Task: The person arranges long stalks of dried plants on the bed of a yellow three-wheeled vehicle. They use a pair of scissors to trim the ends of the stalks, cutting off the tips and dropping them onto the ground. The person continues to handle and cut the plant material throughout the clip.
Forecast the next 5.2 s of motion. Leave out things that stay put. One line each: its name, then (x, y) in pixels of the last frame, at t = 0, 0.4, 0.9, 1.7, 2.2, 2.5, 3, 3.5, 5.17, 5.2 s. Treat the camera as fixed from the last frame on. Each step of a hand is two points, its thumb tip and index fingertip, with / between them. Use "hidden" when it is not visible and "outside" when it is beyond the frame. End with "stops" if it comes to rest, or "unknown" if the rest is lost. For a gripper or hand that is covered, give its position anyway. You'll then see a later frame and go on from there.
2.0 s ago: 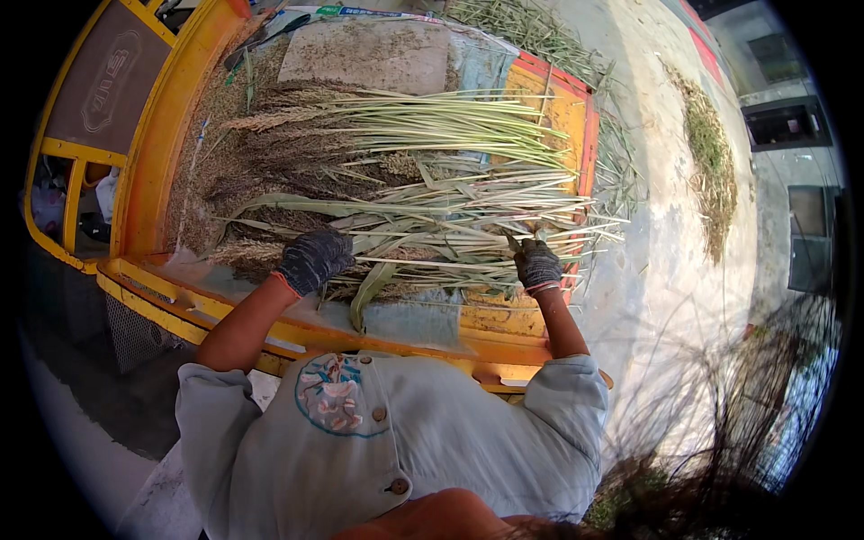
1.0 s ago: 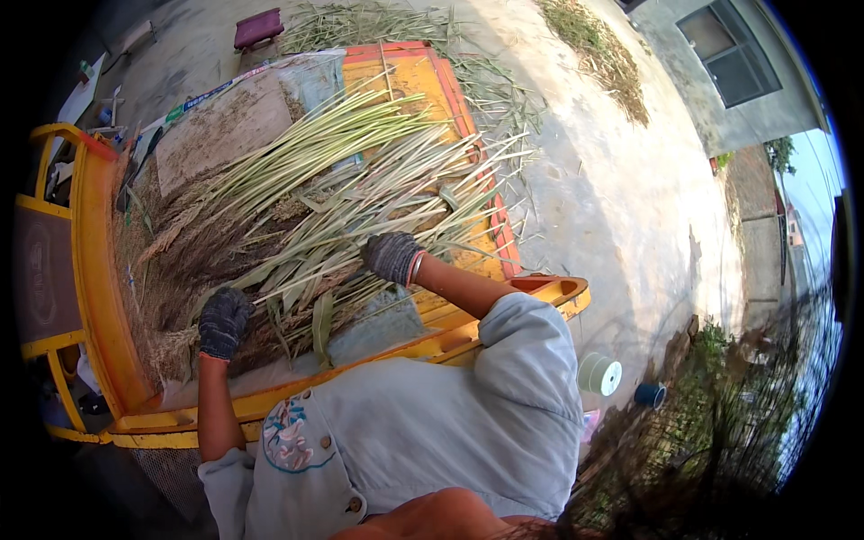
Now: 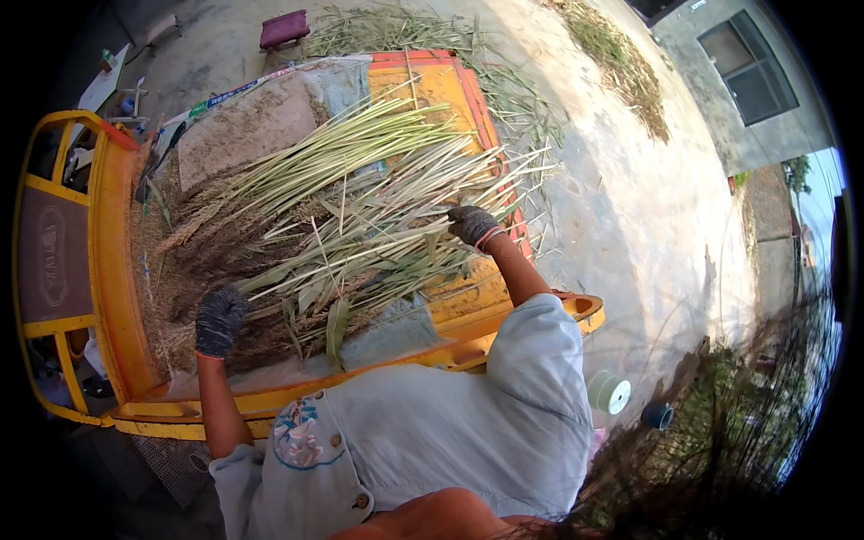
small bunch of stripped sorghum stalks: (286, 278) (272, 274) (273, 274) (270, 273) (252, 234) (283, 248) (257, 259) (332, 300) (253, 237) (252, 237)
pale leaf sheath strips: (412, 219) (405, 201) (430, 147) (398, 164) (608, 146) (579, 151) hidden hidden hidden hidden
left hand: (243, 306)/(235, 299) (228, 302)/(217, 295) (238, 304)/(228, 303) (230, 301)/(227, 298) (222, 290)/(221, 288) (247, 290)/(244, 280) (240, 295)/(234, 288) (299, 316)/(292, 299) (236, 290)/(229, 281) (235, 291)/(228, 281)
right hand: (451, 230)/(449, 216) (456, 196)/(461, 187) (462, 183)/(469, 175) (445, 196)/(445, 192) (582, 179)/(586, 182) (594, 200)/(600, 201) (367, 257)/(365, 251) (380, 295)/(379, 285) (583, 198)/(587, 204) (588, 207)/(593, 210)

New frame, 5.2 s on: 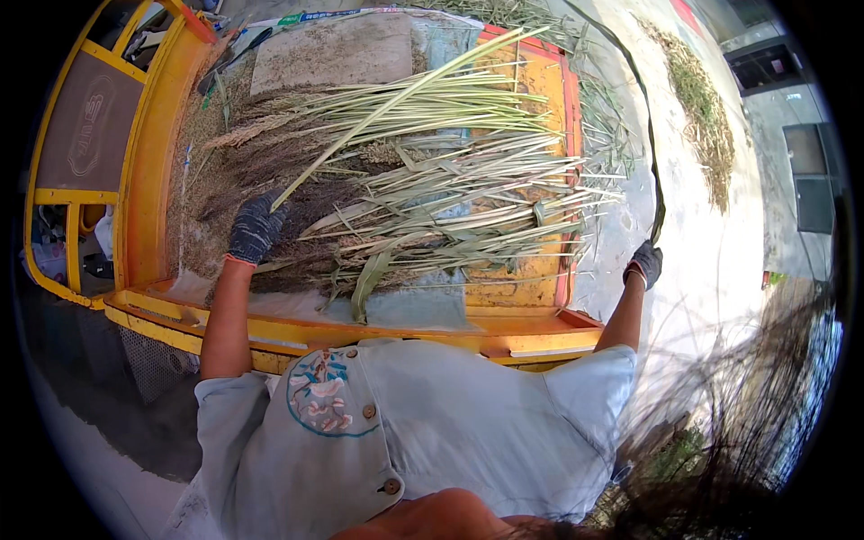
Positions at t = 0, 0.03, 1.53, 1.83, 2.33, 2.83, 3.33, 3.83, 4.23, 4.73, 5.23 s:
small bunch of stripped sorghum stalks: (321, 159) (321, 159) (376, 184) (372, 223) (350, 204) (350, 199) (358, 206) (357, 183) (398, 207) (436, 194) (469, 270)
long pale sorghum stalk: hidden hidden (410, 254) (406, 256) (439, 239) (440, 240) (450, 214) (469, 212) stops
left hand: (285, 208)/(280, 196) (284, 208)/(279, 195) (329, 255)/(332, 251) (330, 262)/(324, 241) (304, 235)/(294, 228) (292, 231)/(283, 225) (310, 233)/(304, 225) (309, 225)/(305, 221) (352, 236)/(344, 229) (397, 231)/(387, 208) (435, 283)/(424, 270)
right hand: (647, 241)/(648, 248) (648, 252)/(651, 256) (435, 262)/(433, 242) (428, 265)/(424, 243) (544, 250)/(554, 237) (562, 263)/(565, 253) (586, 213)/(593, 213) (636, 241)/(646, 229) (637, 373)/(645, 366) (651, 339)/(654, 335) (625, 316)/(632, 299)

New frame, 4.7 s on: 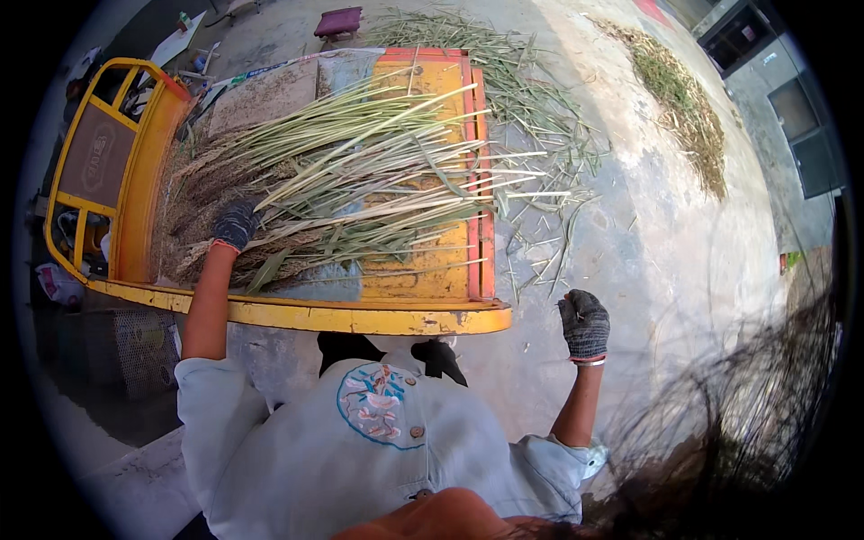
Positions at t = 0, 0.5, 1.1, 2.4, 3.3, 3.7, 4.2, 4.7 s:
small bunch of stripped sorghum stalks: (294, 182) (342, 251) (370, 259) (280, 284) (480, 239) (488, 230) (443, 110) (389, 87)
left hand: (261, 212)/(257, 197) (302, 259)/(297, 250) (345, 264)/(333, 238) (346, 269)/(343, 268) (555, 238)/(558, 239) (567, 230)/(569, 235) (527, 130)/(529, 145) (475, 87)/(481, 95)
right hand: (561, 303)/(567, 298) (522, 281)/(530, 259) (502, 265)/(498, 256) (507, 222)/(495, 220) (584, 148)/(580, 148) (595, 118)/(592, 119) (535, 76)/(535, 77) (449, 43)/(445, 42)

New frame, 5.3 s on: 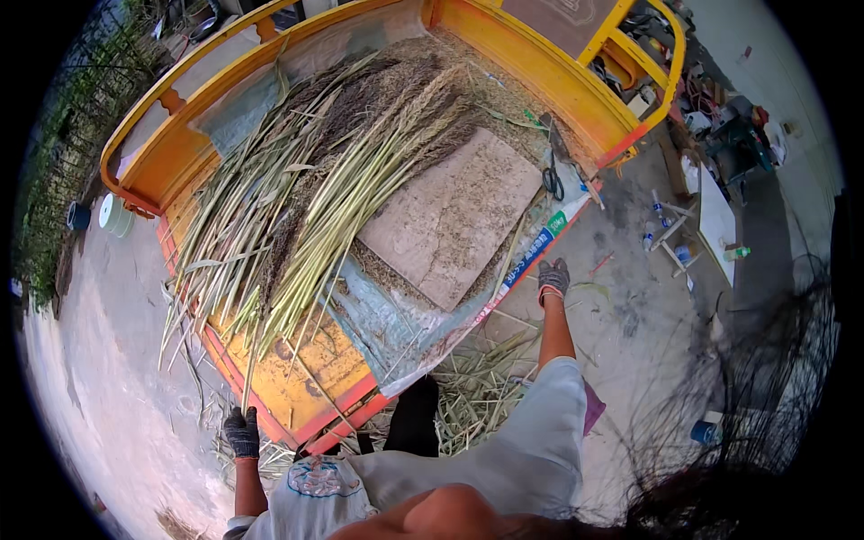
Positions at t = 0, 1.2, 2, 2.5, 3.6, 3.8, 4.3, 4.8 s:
black scissors: (552, 166) (473, 294) (213, 295) (209, 294) (130, 337) (126, 302) (108, 256) (104, 234)
small bunch of stripped sorghum stalks: (259, 324) (157, 392) (65, 309) (83, 200) (219, 157) (227, 178) (238, 143) (238, 143)
left hand: (250, 409)/(244, 420) (213, 459)/(215, 464) (93, 382)/(96, 386) (82, 274)/(83, 278) (203, 177)/(206, 180) (214, 187)/(212, 181) (245, 71)/(266, 59) (246, 102)/(256, 101)
right hand: (542, 267)/(552, 266) (498, 296)/(492, 295) (198, 310)/(214, 298) (209, 305)/(231, 294) (162, 361)/(166, 356) (151, 327)/(153, 317) (126, 274)/(135, 276) (120, 240)/(121, 252)

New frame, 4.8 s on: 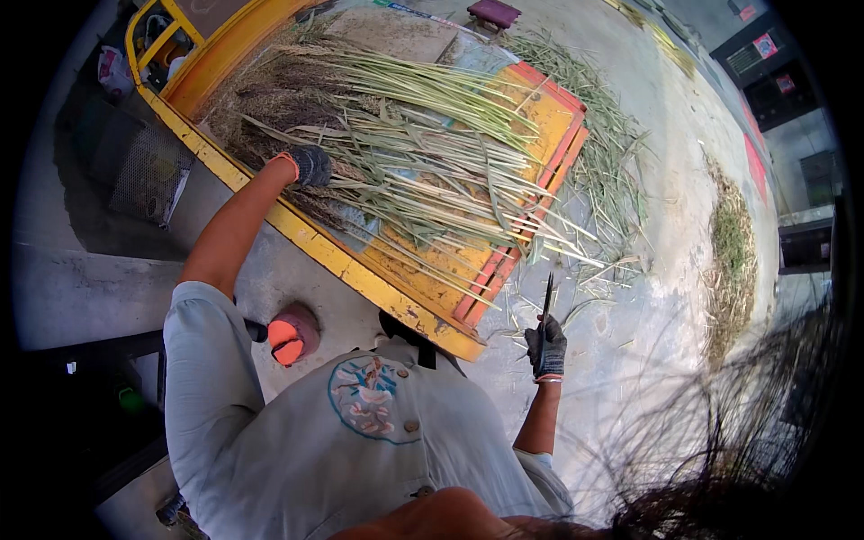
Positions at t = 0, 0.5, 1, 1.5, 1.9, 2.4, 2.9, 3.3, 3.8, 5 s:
black scissors: (544, 321) (490, 293) (456, 266) (456, 272) (448, 285) (467, 285) (467, 286) stops
leafy sorghum stalk: hidden hidden hidden hidden hidden (388, 222) (375, 218) (382, 199) (377, 204) (379, 242)
left hand: (321, 180)/(316, 175) (317, 226)/(326, 222) (329, 230)/(332, 227) (310, 216)/(314, 216) (324, 227)/(327, 222) (353, 216)/(361, 215) (366, 199)/(371, 191) (370, 183)/(368, 182) (369, 189)/(368, 189) (346, 231)/(352, 227)
right hand: (527, 328)/(539, 317) (484, 300)/(496, 288) (456, 276)/(465, 273) (456, 283)/(463, 276) (451, 296)/(456, 291) (459, 291)/(472, 287) (457, 295)/(470, 290) (462, 294)/(473, 290) (461, 296)/(473, 293) (460, 298)/(478, 295)

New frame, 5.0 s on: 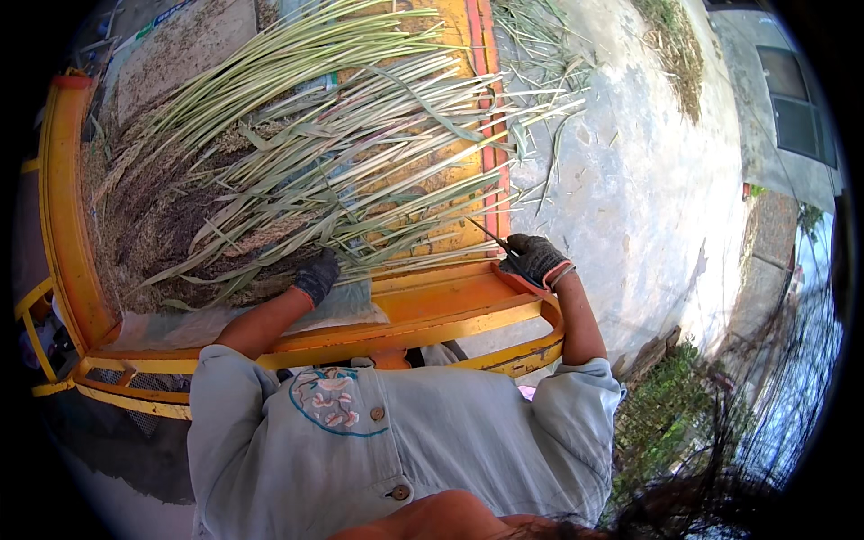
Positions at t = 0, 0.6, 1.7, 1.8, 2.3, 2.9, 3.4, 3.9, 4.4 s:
black scissors: (504, 247) (506, 247) (513, 241) (513, 241) (556, 232) (553, 231) (551, 230) (550, 223) (536, 225)
leafy sorghum stalk: (365, 247) (372, 243) (390, 245) (390, 243) (395, 223) (391, 230) (393, 244) (390, 251) (390, 251)
left hand: (331, 270)/(330, 260) (334, 267)/(331, 259) (365, 258)/(364, 239) (365, 251)/(362, 240) (355, 228)/(348, 219) (356, 231)/(350, 229) (362, 253)/(355, 242) (357, 243)/(356, 239) (366, 235)/(367, 229)
right hand: (502, 268)/(509, 244) (502, 264)/(508, 246) (508, 255)/(513, 239) (508, 256)/(514, 239) (536, 225)/(545, 231) (540, 222)/(541, 227) (536, 225)/(541, 227) (533, 229)/(543, 226) (524, 237)/(531, 230)

